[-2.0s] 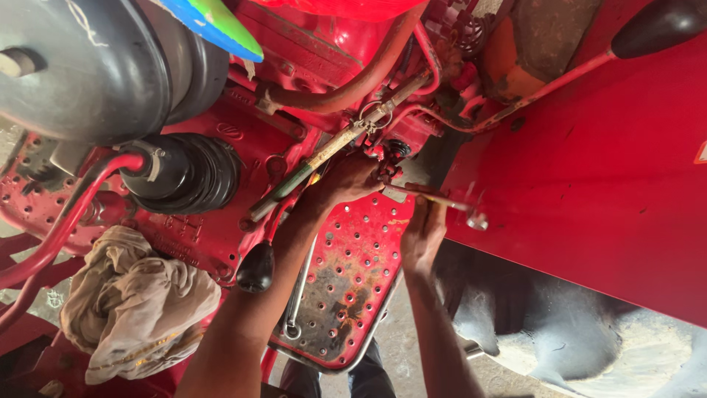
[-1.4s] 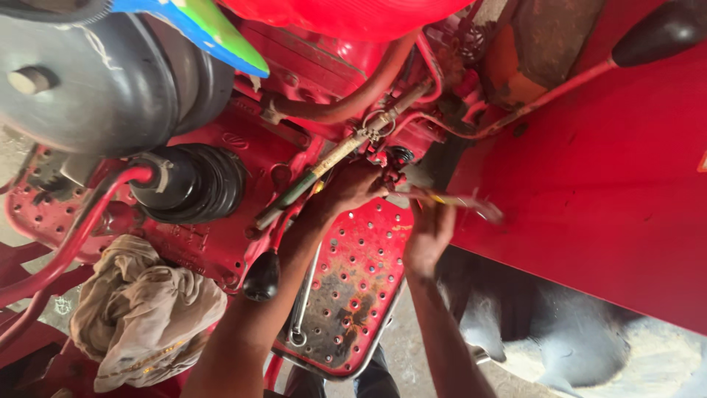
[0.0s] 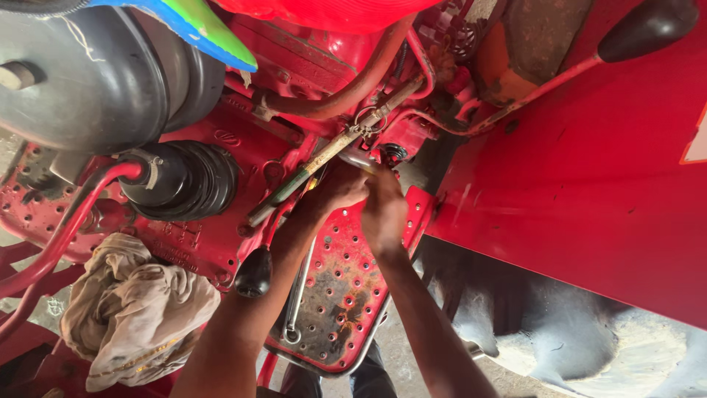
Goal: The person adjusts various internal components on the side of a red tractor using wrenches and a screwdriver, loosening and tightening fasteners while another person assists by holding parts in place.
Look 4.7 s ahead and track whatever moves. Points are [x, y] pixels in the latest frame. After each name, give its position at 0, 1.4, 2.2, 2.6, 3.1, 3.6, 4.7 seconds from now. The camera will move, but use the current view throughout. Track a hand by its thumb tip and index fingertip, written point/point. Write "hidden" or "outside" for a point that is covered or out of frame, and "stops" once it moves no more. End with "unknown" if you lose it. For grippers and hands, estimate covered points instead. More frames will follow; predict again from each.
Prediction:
ring wrench with yellow band: [370, 167] [434, 187] [379, 178] [441, 188] [427, 182] [385, 167] [366, 244]
right hand: [379, 185]/[380, 169] [414, 188]/[414, 181] [384, 188]/[379, 175] [411, 191]/[419, 177] [397, 194]/[403, 175] [377, 181]/[375, 170] [366, 245]/[360, 244]

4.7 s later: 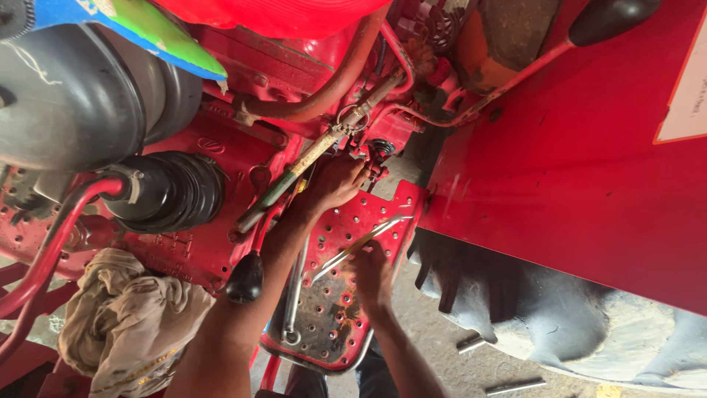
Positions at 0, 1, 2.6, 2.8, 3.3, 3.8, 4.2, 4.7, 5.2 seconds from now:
ring wrench with yellow band: [359, 243] [340, 251] [340, 251] [340, 251] [340, 251] [340, 251] [340, 251] [380, 252] [378, 171]
left hand: [365, 174]/[364, 170] [380, 171]/[372, 182] [377, 170]/[366, 173] [378, 165]/[362, 170] [366, 159]/[358, 157] [361, 165]/[357, 162] [371, 162]/[364, 160] [370, 166]/[365, 167] [364, 191]/[368, 164]
right hand: [359, 244]/[353, 243] [392, 178]/[399, 183] [389, 178]/[396, 182] [379, 170]/[378, 185] [378, 164]/[370, 170] [373, 161]/[371, 176] [353, 219]/[356, 231] [388, 223]/[391, 220] [382, 164]/[387, 165]

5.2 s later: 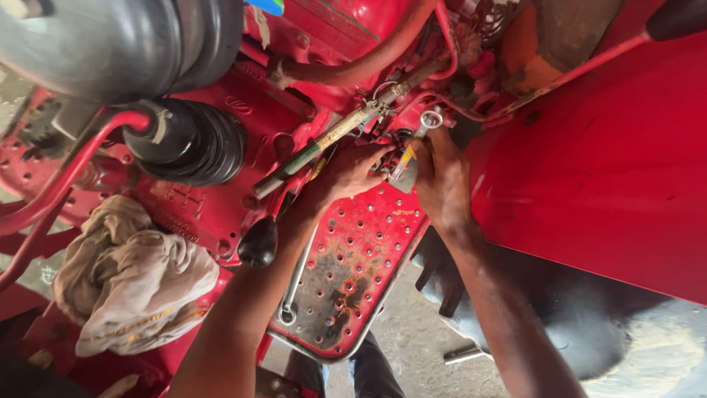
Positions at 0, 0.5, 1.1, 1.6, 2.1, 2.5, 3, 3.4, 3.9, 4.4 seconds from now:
ring wrench with yellow band: [412, 147] [404, 142] [389, 141] [358, 132] [357, 132] [445, 177] [452, 180] [353, 128] [382, 150] [438, 158]
left hand: [384, 174]/[394, 143] [384, 176]/[394, 151] [389, 167]/[387, 149] [389, 159]/[388, 146] [388, 150]/[393, 148] [392, 171]/[395, 152] [393, 167]/[397, 148] [382, 156]/[381, 142] [382, 172]/[384, 149] [388, 173]/[392, 146]
right hand: [419, 139]/[423, 143] [412, 129]/[406, 125] [394, 151]/[383, 137] [375, 153]/[365, 136] [368, 150]/[362, 137] [444, 178]/[445, 165] [456, 181]/[463, 171] [369, 146]/[363, 130] [387, 172]/[383, 151] [431, 164]/[430, 155]

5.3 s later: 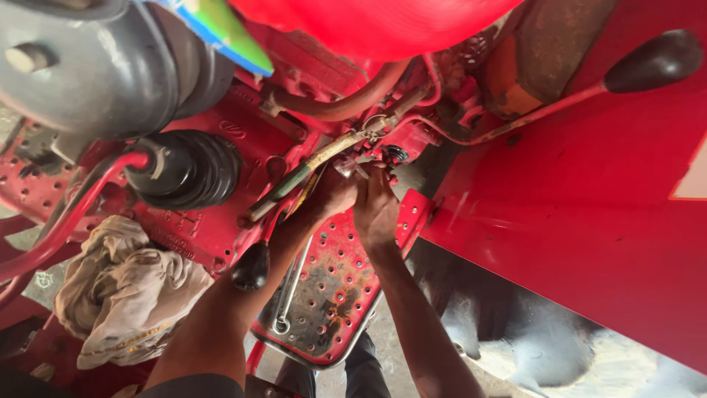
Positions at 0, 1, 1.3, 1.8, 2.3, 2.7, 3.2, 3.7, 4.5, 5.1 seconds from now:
ring wrench with yellow band: [360, 170] [432, 199] [352, 170] [427, 195] [434, 196] [352, 152] [397, 184] [418, 181] [388, 175] [367, 167]
left hand: [367, 177]/[370, 169] [379, 178]/[384, 158] [374, 177]/[385, 159] [372, 178]/[371, 150] [376, 177]/[380, 153] [370, 175]/[374, 160] [371, 183]/[379, 159] [376, 179]/[377, 159] [372, 196]/[376, 179] [369, 196]/[366, 182]
right hand: [365, 178]/[369, 175] [417, 188]/[404, 188] [362, 174]/[368, 166] [411, 179]/[396, 188] [416, 183]/[400, 186] [356, 160]/[360, 158] [384, 176]/[383, 174] [401, 186]/[398, 177] [385, 186]/[383, 181] [373, 182]/[372, 183]

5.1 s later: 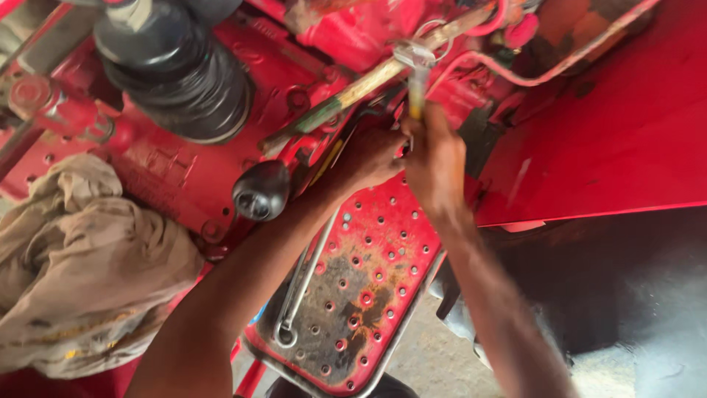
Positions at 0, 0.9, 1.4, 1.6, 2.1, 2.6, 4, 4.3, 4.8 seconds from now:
ring wrench with yellow band: [416, 99] [439, 114] [403, 107] [439, 117] [407, 114] [492, 173] [498, 174] [500, 158] [404, 113]
left hand: [404, 162]/[401, 144] [420, 159]/[416, 146] [417, 165]/[413, 157] [416, 165]/[413, 152] [406, 159]/[410, 149] [419, 172]/[427, 151] [411, 168]/[417, 148] [416, 166]/[415, 151] [407, 164]/[407, 162]
right hand: [422, 122]/[422, 122] [438, 148]/[439, 123] [409, 132]/[406, 121] [431, 147]/[436, 133] [411, 140]/[410, 129] [470, 176]/[473, 167] [475, 172]/[479, 165] [472, 166]/[471, 158] [412, 148]/[407, 133]

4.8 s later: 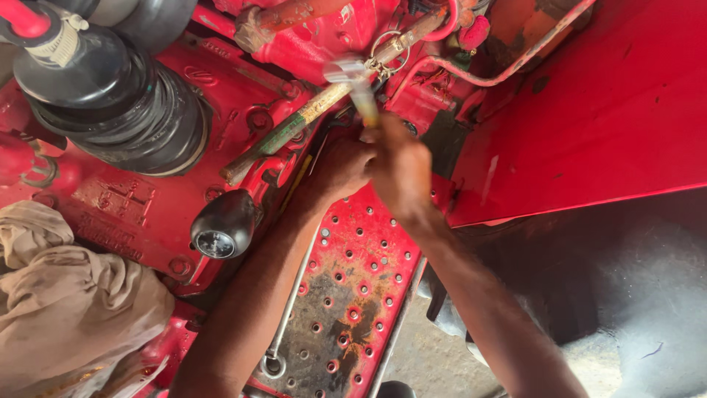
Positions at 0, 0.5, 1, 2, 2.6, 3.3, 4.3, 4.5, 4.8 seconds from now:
ring wrench with yellow band: [367, 111] [420, 142] [466, 137] [366, 116] [452, 140] [463, 156] [418, 164] [406, 177] [445, 338]
left hand: [379, 161]/[379, 159] [382, 169]/[380, 162] [385, 156]/[385, 147] [376, 167]/[371, 158] [384, 164]/[381, 156] [381, 155]/[382, 146] [397, 179]/[397, 156] [389, 205]/[382, 199] [429, 356]/[430, 338]
right hand: [380, 145]/[373, 130] [410, 154]/[408, 149] [437, 144]/[444, 127] [384, 142]/[376, 117] [432, 148]/[433, 138] [446, 158]/[445, 144] [396, 371]/[388, 371] [413, 381]/[402, 380] [520, 363]/[529, 314]

